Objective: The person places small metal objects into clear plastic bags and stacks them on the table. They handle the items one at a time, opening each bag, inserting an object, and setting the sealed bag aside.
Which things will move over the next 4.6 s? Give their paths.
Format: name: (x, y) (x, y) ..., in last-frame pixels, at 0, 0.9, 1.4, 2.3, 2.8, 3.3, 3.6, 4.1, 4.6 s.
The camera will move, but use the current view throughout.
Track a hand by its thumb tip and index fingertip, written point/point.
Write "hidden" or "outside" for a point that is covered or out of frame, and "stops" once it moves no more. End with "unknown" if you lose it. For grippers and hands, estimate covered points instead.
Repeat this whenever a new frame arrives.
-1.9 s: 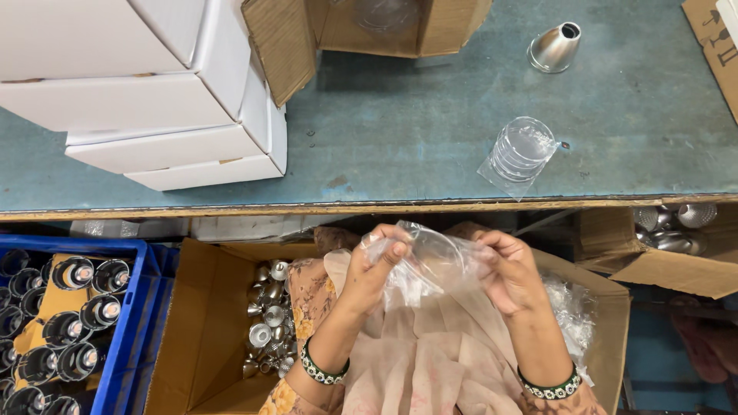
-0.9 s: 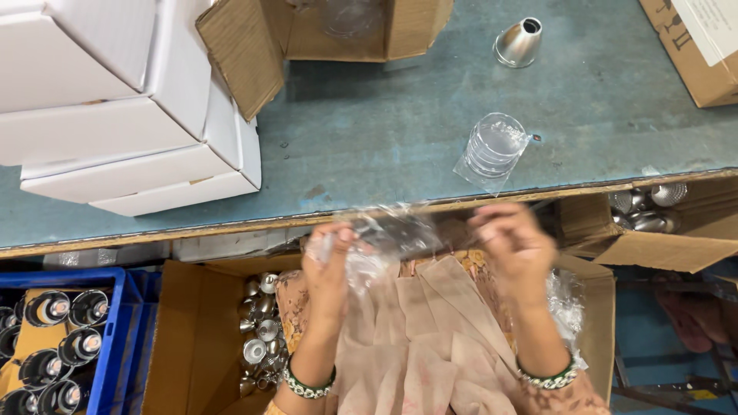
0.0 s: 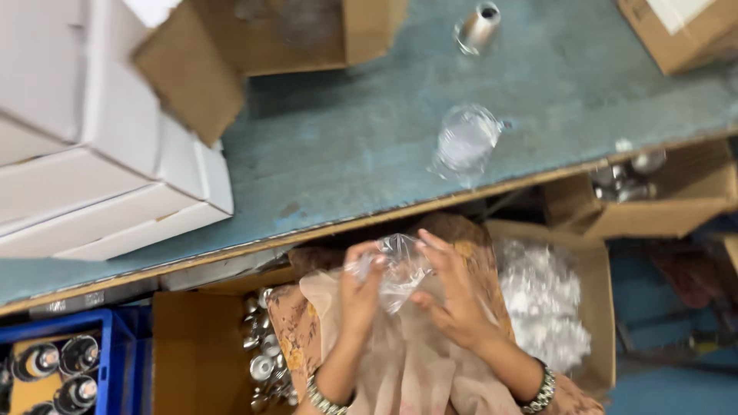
bundle of bagged clear discs: (306, 21) (306, 21) (306, 21) (306, 21) (306, 21) (300, 46) (296, 60) (291, 82) (308, 134)
left hand: (382, 255)/(381, 245) (429, 282)/(441, 277) (433, 287)/(445, 283) (412, 272)/(420, 254) (336, 70)/(306, 11) outside outside (291, 59)/(269, 46) (299, 132)/(239, 108)
right hand: (412, 297)/(421, 247) (534, 304)/(539, 310) (546, 309)/(553, 323) (519, 236)/(517, 241) (510, 135)/(518, 146) (508, 154)/(515, 164) (508, 151)/(514, 162) (498, 131)/(507, 144) (497, 127)/(504, 140)

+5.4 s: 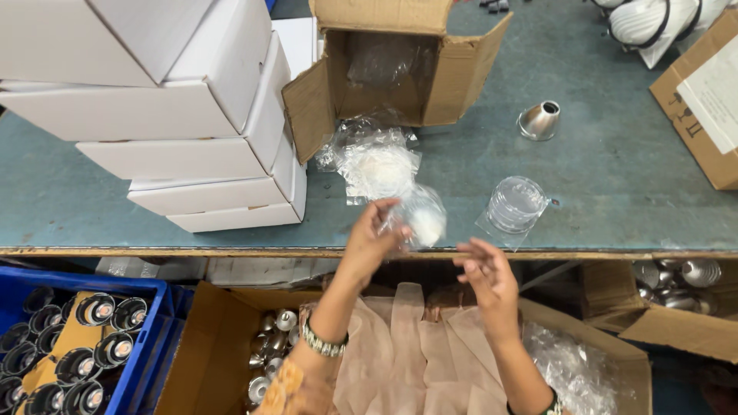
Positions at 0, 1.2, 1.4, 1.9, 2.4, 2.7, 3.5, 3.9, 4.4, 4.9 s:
clear plastic bag: (415, 219) (532, 309) (518, 332) (504, 330) (504, 327) (486, 308) (462, 300) (518, 319) hidden hidden
clear round disc: (420, 219) (512, 204) (510, 201) (511, 214) (518, 214) (518, 205) (518, 205) (518, 205) hidden hidden
clear round disc: hidden hidden hidden hidden hidden (498, 314) (454, 298) (468, 276) (515, 205) (518, 204)
left hand: (408, 232)/(398, 202) (494, 204)/(492, 184) (506, 192)/(503, 175) (480, 240)/(542, 200) (494, 240)/(551, 195) (454, 287)/(455, 272) (432, 305)/(430, 294) (440, 272)/(440, 270) (484, 192)/(475, 198) (426, 193)/(417, 191)
right hand: (471, 264)/(472, 245) (551, 318)/(545, 311) (540, 336)/(532, 328) (524, 331)/(518, 325) (525, 329)/(518, 322) (517, 318)/(506, 308) (492, 304)/(482, 295) (541, 325)/(533, 315) (553, 408)/outside (510, 368)/(503, 364)

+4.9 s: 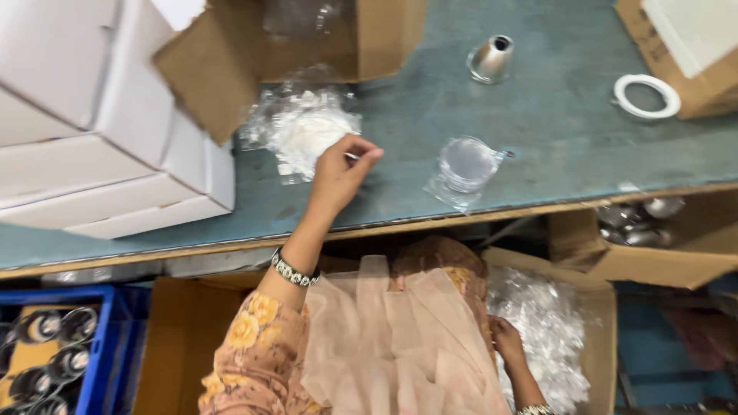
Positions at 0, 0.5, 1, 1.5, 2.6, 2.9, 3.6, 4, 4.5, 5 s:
clear plastic bag: hidden hidden hidden hidden (389, 177) (384, 162) (376, 177) (376, 174) (378, 175) (368, 166)
clear round disc: hidden hidden hidden hidden (372, 186) (368, 166) (360, 184) (364, 183) (370, 173) (424, 160)
left hand: (377, 155)/(369, 153) (334, 151)/(308, 113) (331, 156)/(296, 124) (321, 143)/(308, 127) (348, 175)/(355, 152) (345, 163)/(325, 131) (340, 158)/(347, 162) (373, 177)/(369, 163) (371, 177)/(362, 161) (360, 166)/(349, 162)
right hand: (485, 314)/(479, 310) (438, 258)/(453, 241) (441, 263)/(459, 266) (451, 269)/(457, 264) (415, 172)/(400, 170) (405, 158)/(393, 152) (405, 168)/(396, 168) (406, 165)/(394, 166) (415, 161)/(414, 148) (448, 146)/(446, 146)

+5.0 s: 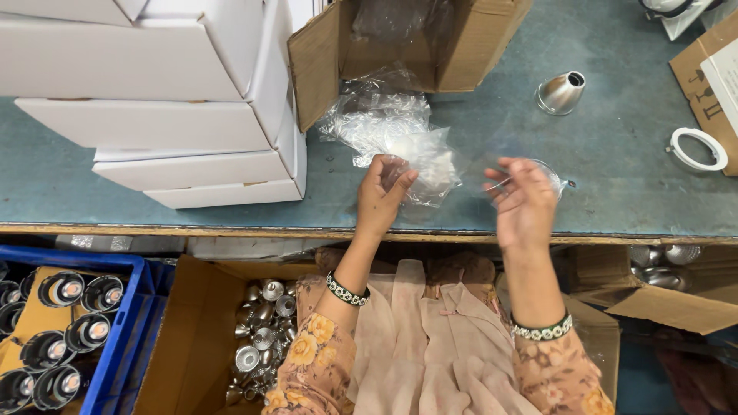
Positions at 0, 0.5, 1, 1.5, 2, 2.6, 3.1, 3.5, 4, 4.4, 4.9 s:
clear plastic bag: (421, 175) (424, 168) (419, 171) (391, 150) (388, 153) (364, 154) (365, 171) (377, 165) (363, 166) (360, 167) (354, 166)
clear round disc: (511, 178) (534, 184) stops
clear disc in plastic bag: hidden (436, 172) (430, 169) (496, 130) (492, 142) stops
clear disc in plastic bag: hidden hidden hidden hidden hidden hidden hidden hidden hidden (395, 143) (414, 154)
left hand: (414, 174)/(401, 168) (397, 163)/(399, 167) (405, 165)/(397, 162) (392, 159)/(383, 155) (394, 160)/(382, 152) (363, 158)/(358, 147) (370, 156)/(364, 156) (397, 158)/(386, 135) (368, 158)/(371, 143) (375, 156)/(369, 154) (418, 161)/(391, 135)
right hand: (507, 167)/(504, 167) (469, 169)/(464, 164) (462, 163)/(459, 159) (520, 117)/(536, 92) (448, 172)/(450, 168) (526, 120)/(526, 115) (465, 143)/(474, 130) (447, 140)/(448, 134) (412, 148)/(425, 135) (410, 140)/(424, 129) (436, 138)/(437, 134)

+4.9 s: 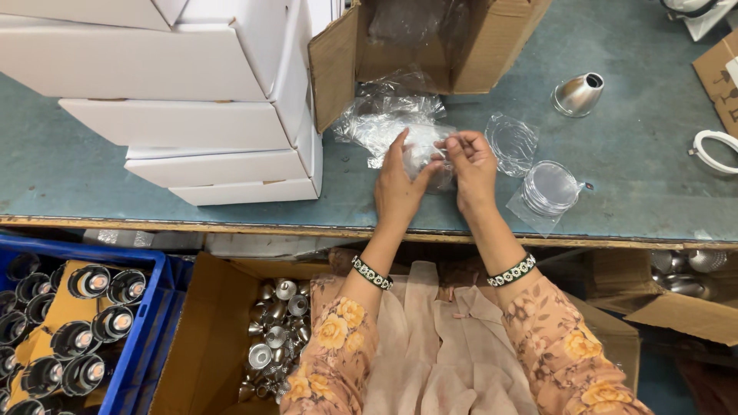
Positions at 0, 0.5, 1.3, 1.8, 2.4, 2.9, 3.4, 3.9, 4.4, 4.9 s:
clear plastic bag: (369, 167) (363, 166) (369, 158) (357, 155) (388, 166) (382, 162) (380, 163) (383, 164) (354, 154) (362, 154)
clear disc in plastic bag: (429, 156) (418, 168) (510, 143) (510, 143) (510, 143) (510, 143) (510, 143) (510, 143) hidden hidden
clear disc in plastic bag: hidden hidden hidden (404, 141) (421, 138) (419, 165) (415, 168) (418, 168) (515, 140) (515, 143)
left hand: (433, 163)/(406, 137) (377, 150)/(374, 151) (390, 147)/(369, 137) (377, 148)/(373, 146) (415, 175)/(399, 144) (397, 158)/(396, 143) (397, 161)/(399, 148) (400, 161)/(400, 145) (366, 159)/(363, 149) (370, 159)/(372, 143)
right hand: (451, 140)/(451, 136) (441, 165)/(442, 151) (441, 154)/(454, 126) (424, 142)/(434, 118) (448, 141)/(451, 133) (454, 144)/(450, 139) (445, 166)/(450, 160) (448, 164)/(445, 162) (542, 126)/(546, 122) (411, 154)/(439, 117)

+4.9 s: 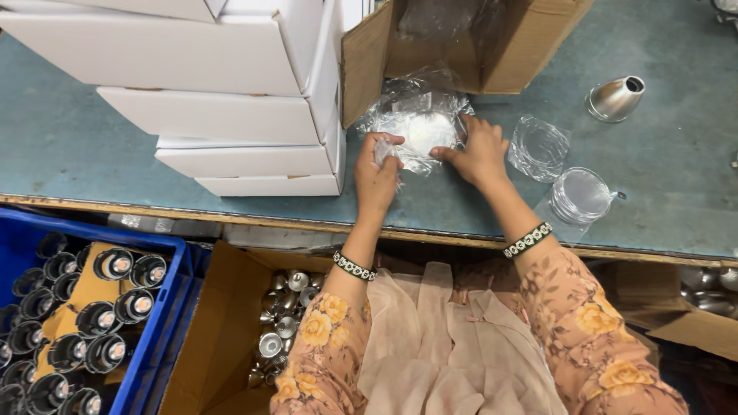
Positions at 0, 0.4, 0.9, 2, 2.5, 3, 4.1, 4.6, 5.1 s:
clear disc in plastic bag: (431, 131) (458, 116) (554, 136) (539, 147) stops
clear plastic bag: hidden hidden hidden (455, 170) (463, 175) (470, 162) (572, 119) (587, 117) (600, 123)
left hand: (392, 157)/(395, 140) (400, 149)/(400, 139) (400, 152)/(399, 144) (399, 146)/(387, 144) stops
right hand: (433, 153)/(464, 117) (488, 117)/(485, 119) (594, 108)/(595, 110) (433, 143)/(451, 138) (443, 147)/(454, 144) (441, 142)/(466, 130) (601, 95)/(598, 92) (624, 84)/(621, 82) (615, 86)/(612, 82)

